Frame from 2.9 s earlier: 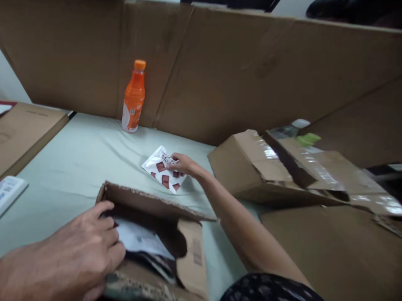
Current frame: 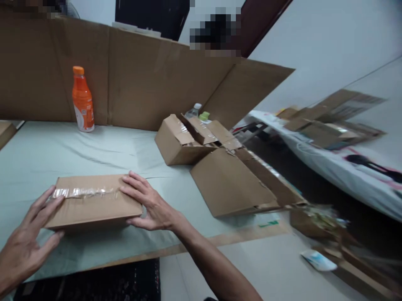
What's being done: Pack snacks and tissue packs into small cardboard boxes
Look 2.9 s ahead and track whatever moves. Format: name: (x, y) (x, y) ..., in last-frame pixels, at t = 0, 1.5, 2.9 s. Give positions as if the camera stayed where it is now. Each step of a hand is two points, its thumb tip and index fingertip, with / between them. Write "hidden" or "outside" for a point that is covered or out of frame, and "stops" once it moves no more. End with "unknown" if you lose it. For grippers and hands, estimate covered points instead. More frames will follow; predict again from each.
small taped cardboard box: (93, 202) (200, 173) (189, 184)
left hand: (61, 223)/(64, 194) (171, 237)/(181, 217) (133, 226)/(137, 197)
right hand: (126, 224)/(119, 189) (187, 225)/(191, 210) (203, 201)/(201, 189)

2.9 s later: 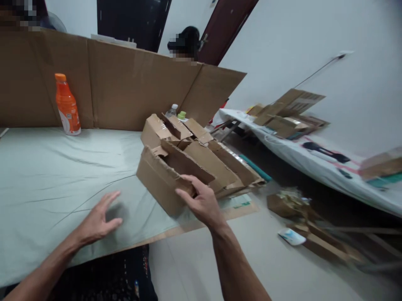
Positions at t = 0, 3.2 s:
small cardboard box: (156, 131) (132, 145)
left hand: (120, 219)/(122, 193) (56, 170)/(34, 142)
right hand: (178, 189)/(176, 179) (145, 150)/(143, 154)

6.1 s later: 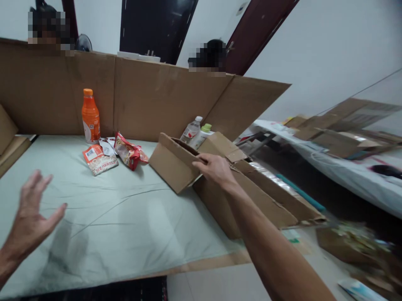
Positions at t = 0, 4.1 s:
long cardboard box: (242, 201) (214, 200)
left hand: (63, 197)/(53, 171) (82, 194)/(60, 167)
right hand: (195, 163)/(192, 163) (231, 203)/(233, 208)

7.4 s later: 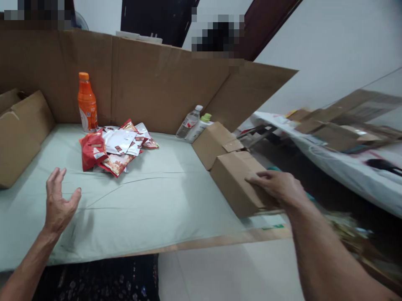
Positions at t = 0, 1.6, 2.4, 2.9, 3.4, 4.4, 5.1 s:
small cardboard box with torn flaps: (242, 182) (154, 222) (152, 224) (125, 215) (58, 132) (59, 122) (59, 122)
red snack bag: (92, 150) (92, 150) (92, 150) (92, 150) (92, 150) (99, 146) (96, 147)
purple tissue pack: hidden (240, 156) (165, 158) stops
purple tissue pack: hidden (132, 220) (131, 221) (175, 182) (159, 184) (151, 172) (151, 172)
left hand: (77, 186)/(65, 168) (114, 245)/(108, 188) (115, 245)/(107, 188) (73, 250)/(68, 188) (55, 150)/(8, 132) (102, 155)/(88, 143) (95, 157)/(84, 146)
right hand: (244, 174)/(244, 178) (232, 146)/(236, 110) (135, 234)/(124, 213) (179, 187)/(182, 172) (162, 197)/(174, 174) (167, 185)/(170, 171) (236, 147)/(239, 151)

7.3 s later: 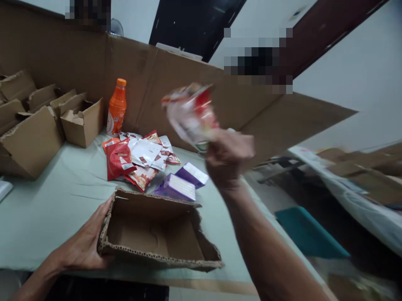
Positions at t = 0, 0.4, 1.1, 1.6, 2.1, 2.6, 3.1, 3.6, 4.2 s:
small cardboard box with ragged edges: (157, 230) (141, 222) (144, 227) (145, 230) (145, 227) (157, 226) (163, 230) (174, 235) (174, 259)
purple tissue pack: (177, 189) (177, 189) (177, 189) (177, 189) (177, 189) (200, 193) stops
large clear and orange snack bag: (192, 115) (154, 153) (159, 152) (159, 152) (159, 152) (159, 152) (153, 147) (323, 119) (192, 243)
left hand: (116, 250)/(116, 195) (93, 254)/(89, 193) unknown
right hand: (181, 170)/(173, 166) (167, 169)/(160, 167) (185, 222)/(177, 214) (191, 230)/(179, 214) (183, 200)/(191, 175) (198, 188)/(201, 173) (165, 158)/(159, 153) (295, 164)/(279, 156) (231, 251)/(211, 252)

